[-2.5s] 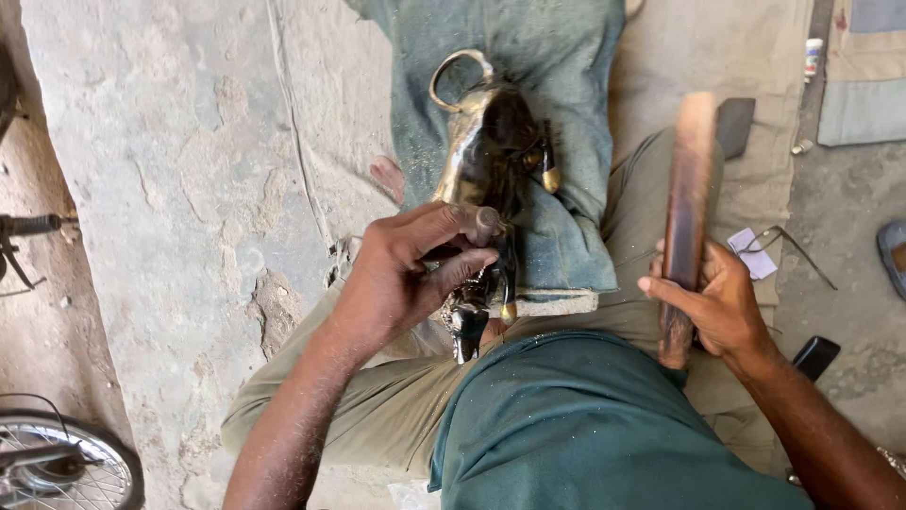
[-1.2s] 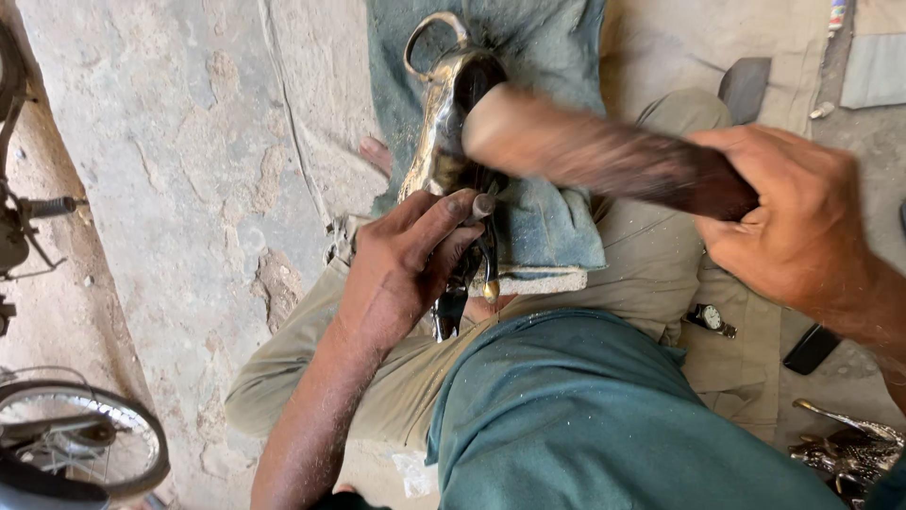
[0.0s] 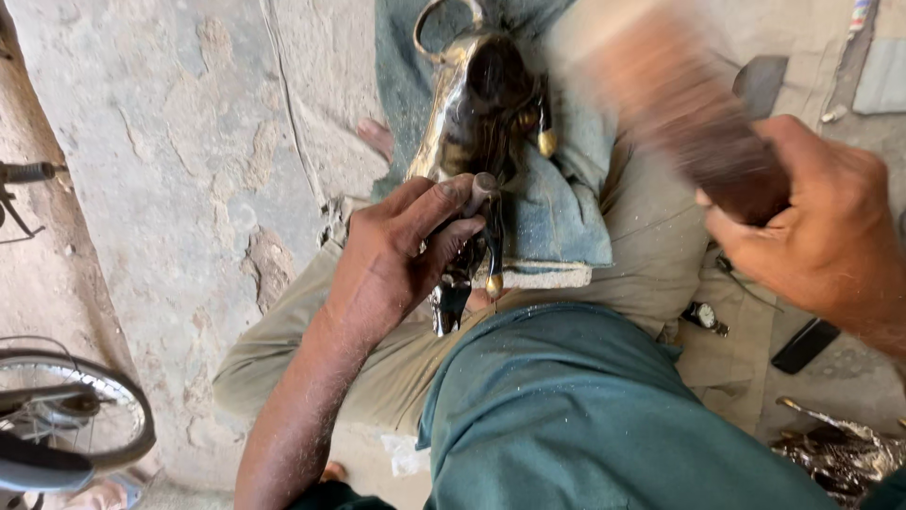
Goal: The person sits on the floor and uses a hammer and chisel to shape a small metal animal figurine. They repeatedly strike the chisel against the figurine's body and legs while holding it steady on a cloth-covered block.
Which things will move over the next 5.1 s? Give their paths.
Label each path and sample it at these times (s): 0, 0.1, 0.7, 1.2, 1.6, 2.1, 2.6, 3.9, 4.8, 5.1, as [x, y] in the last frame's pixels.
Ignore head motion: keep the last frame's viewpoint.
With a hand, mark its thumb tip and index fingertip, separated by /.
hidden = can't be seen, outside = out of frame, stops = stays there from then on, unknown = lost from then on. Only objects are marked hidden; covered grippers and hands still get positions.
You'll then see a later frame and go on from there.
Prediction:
wooden mallet stick: [687, 120] [627, 177] [837, 91] [718, 117] [666, 135] [668, 124] [634, 157] [679, 194] [605, 254] [584, 272]
small steel chisel: [480, 193] [475, 206] [483, 198] [500, 201] [494, 199] [490, 197] [486, 200] [359, 240] [396, 366] [401, 360]
left hand: [478, 231]/[480, 184] [476, 234]/[480, 189] [480, 232]/[479, 188] [493, 234]/[496, 184] [485, 238]/[487, 185] [481, 234]/[485, 186] [480, 235]/[485, 184] [391, 265]/[365, 229] [456, 365]/[404, 310] [466, 363]/[413, 303]
right hand: [706, 204]/[711, 155] [706, 198]/[713, 147] [728, 170]/[743, 138] [712, 212]/[727, 174] [684, 215]/[688, 174] [686, 212]/[685, 167] [684, 212]/[688, 171] [662, 269]/[686, 224] [508, 335]/[518, 323] [582, 326]/[593, 314]

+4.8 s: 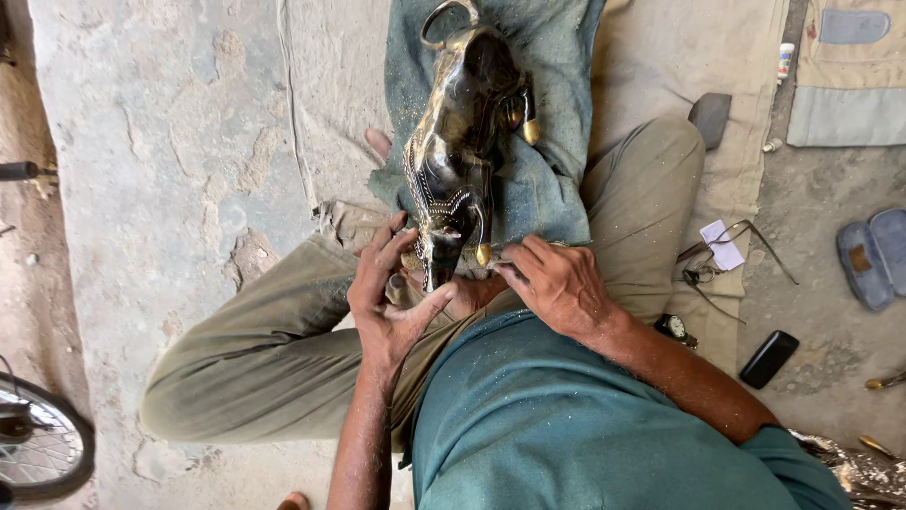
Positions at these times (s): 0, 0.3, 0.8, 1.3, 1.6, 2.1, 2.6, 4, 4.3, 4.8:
wooden mallet stick: [585, 247] [565, 264] [565, 264] [565, 264] [647, 156] [700, 183] [594, 217] [606, 230] [613, 227] [648, 212]
small steel chisel: [399, 283] [403, 283] [404, 284] [435, 192] [487, 120] [522, 135] [516, 137] [537, 160] [545, 158] [553, 159]
left hand: [455, 286]/[410, 229] [462, 293]/[417, 227] [465, 291]/[419, 222] [439, 207]/[443, 186] [507, 161]/[489, 145] [533, 154]/[530, 126] [526, 167]/[535, 139] [535, 182]/[553, 146] [542, 179]/[558, 144] [546, 182]/[564, 151]
right hand: [501, 274]/[510, 261] [568, 268]/[577, 256] [646, 187]/[660, 173] [585, 176]/[596, 142] [681, 105]/[693, 84] [675, 234]/[700, 211] [667, 234]/[694, 208] [670, 249]/[698, 219] [675, 252]/[705, 227] [676, 243]/[714, 218]

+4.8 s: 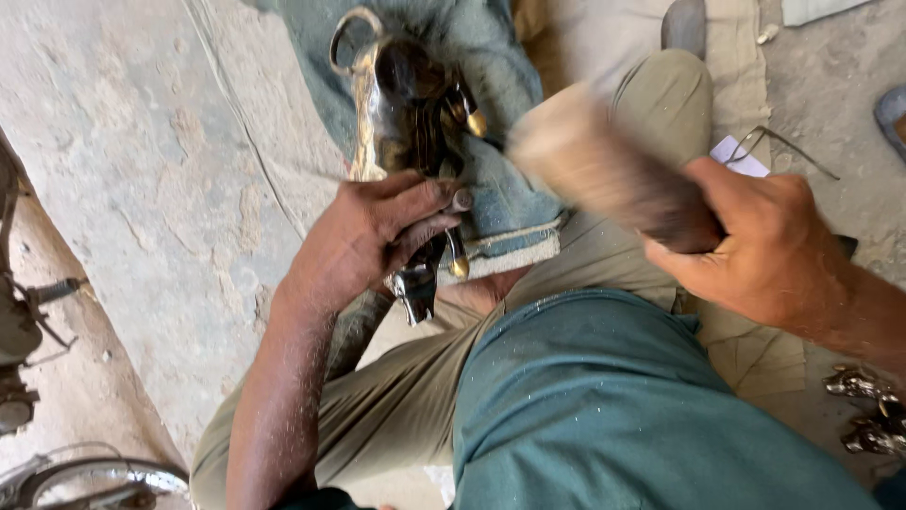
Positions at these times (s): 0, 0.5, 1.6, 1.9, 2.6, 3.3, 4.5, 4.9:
wooden mallet stick: [626, 177] [595, 211] [599, 215] [666, 188] [609, 244] [605, 241] [714, 166] [620, 228]
small steel chisel: [456, 203] [456, 211] [458, 213] [463, 207] [465, 222] [458, 215] [453, 198] [488, 210]
left hand: [458, 228]/[464, 191] [457, 230]/[460, 194] [466, 229]/[460, 203] [460, 234]/[459, 207] [459, 242]/[468, 212] [461, 240]/[458, 212] [460, 230]/[458, 191] [465, 230]/[489, 195]
right hand: [636, 239]/[669, 203] [650, 260]/[669, 225] [643, 266]/[670, 223] [636, 262]/[669, 225] [623, 279]/[651, 235] [630, 277]/[655, 231] [633, 259]/[652, 221] [653, 241]/[664, 214]

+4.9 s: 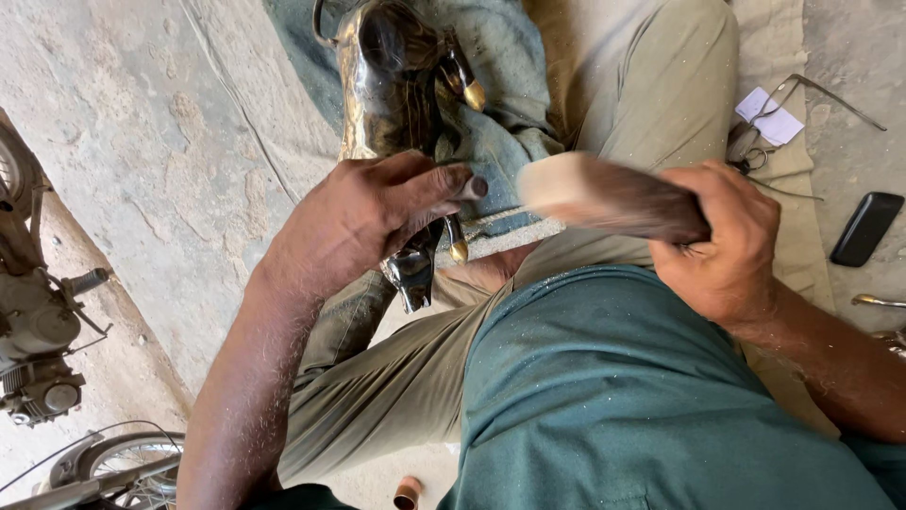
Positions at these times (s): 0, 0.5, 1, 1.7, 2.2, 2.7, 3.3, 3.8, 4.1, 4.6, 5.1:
wooden mallet stick: [623, 198] [612, 175] [724, 101] [688, 106] [582, 159] [591, 130] [582, 220] [582, 220] [582, 220] [582, 220] [662, 124]
small steel chisel: [466, 190] [455, 191] [455, 167] [456, 166] [455, 170] [452, 172] [340, 299] [309, 306] [303, 237] [318, 217] [442, 80]
metal bull figurine: [394, 120] [394, 120] [394, 120] [394, 120] [394, 120] [394, 120] [394, 120] [396, 128] [432, 107] [440, 89] [440, 89]
left hand: [443, 212]/[466, 173] [452, 212]/[460, 176] [450, 198]/[452, 154] [452, 197]/[453, 153] [451, 200]/[456, 155] [452, 192]/[454, 161] [409, 292]/[325, 255] [347, 282]/[318, 237] [330, 236]/[309, 186] [325, 244]/[328, 206] [473, 98]/[460, 44]
right hand: [654, 214]/[664, 183] [660, 207]/[660, 179] [667, 160]/[688, 138] [667, 175]/[682, 141] [646, 184]/[652, 141] [643, 185]/[647, 135] [515, 85]/[505, 57] [449, 81]/[436, 30] [505, 114]/[525, 52] [533, 119]/[528, 84] [623, 164]/[622, 126]

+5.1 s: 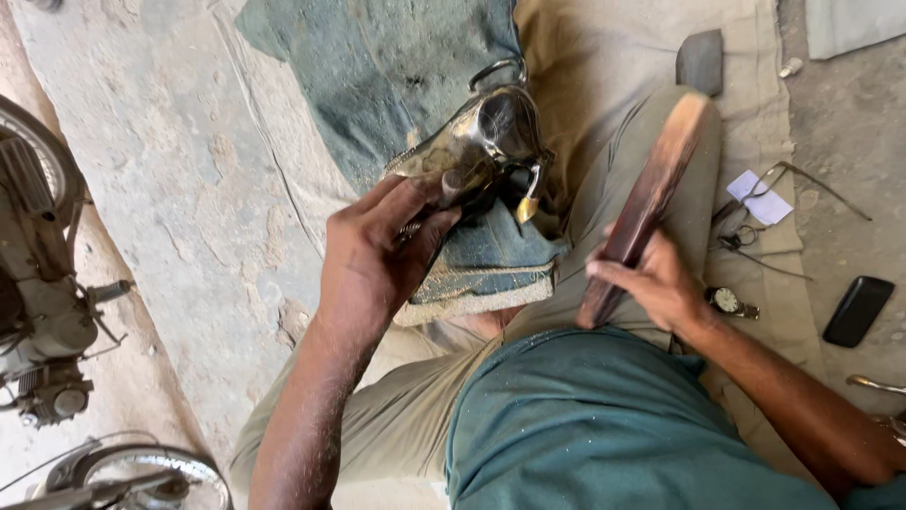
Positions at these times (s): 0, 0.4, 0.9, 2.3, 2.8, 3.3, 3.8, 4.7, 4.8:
wooden mallet stick: [646, 210] [639, 167] [605, 146] [588, 161] [617, 136] [601, 137] [768, 79] [702, 111] [743, 108]
small steel chisel: [428, 203] [444, 162] [455, 164] [451, 191] [441, 194] [445, 204] [448, 197] [421, 201] [431, 199]
left hand: [452, 216]/[444, 178] [463, 196]/[441, 170] [474, 191]/[461, 153] [446, 217]/[446, 166] [441, 221]/[429, 173] [442, 233]/[431, 193] [443, 229]/[433, 188] [428, 233]/[409, 195] [432, 237]/[417, 195]
right hand: [593, 260]/[594, 226] [653, 185]/[673, 157] [663, 159]/[660, 123] [648, 160]/[632, 122] [629, 166]/[628, 120] [626, 173]/[618, 126] [622, 173]/[634, 123] [603, 226]/[617, 208] [616, 207]/[623, 201]

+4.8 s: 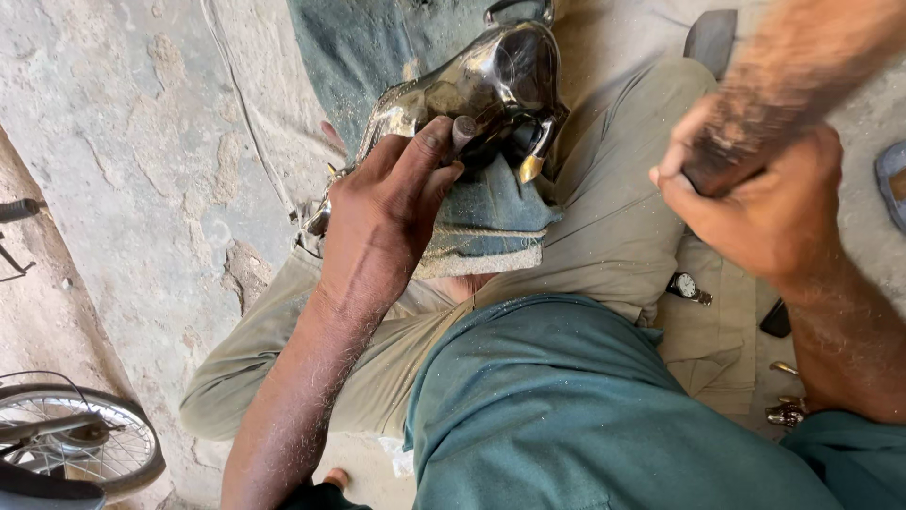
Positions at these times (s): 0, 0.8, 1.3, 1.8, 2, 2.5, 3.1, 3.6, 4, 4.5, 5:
wooden mallet stick: [779, 88] [627, 75] [708, 74] [623, 96] [628, 100] [588, 138] [670, 129] [568, 163] [583, 149] [558, 156] [682, 137]
small steel chisel: [460, 135] [460, 125] [455, 137] [452, 145] [451, 154] [439, 154] [440, 173] [429, 184] [431, 196] [428, 195] [419, 188]
left hand: [452, 181]/[446, 126] [454, 161]/[448, 108] [448, 178]/[441, 129] [442, 186]/[436, 141] [444, 193]/[438, 148] [437, 193]/[427, 150] [433, 210]/[425, 168] [428, 211]/[427, 174] [419, 227]/[416, 187] [419, 222]/[415, 188] [407, 223]/[401, 185]
right hand: [660, 173]/[675, 165] [661, 137]/[667, 84] [656, 140]/[661, 95] [666, 163]/[672, 134] [659, 169]/[662, 149] [673, 172]/[668, 134] [646, 184]/[645, 144] [660, 186]/[644, 159] [655, 203]/[654, 157] [621, 192]/[623, 163] [611, 188]/[625, 169]

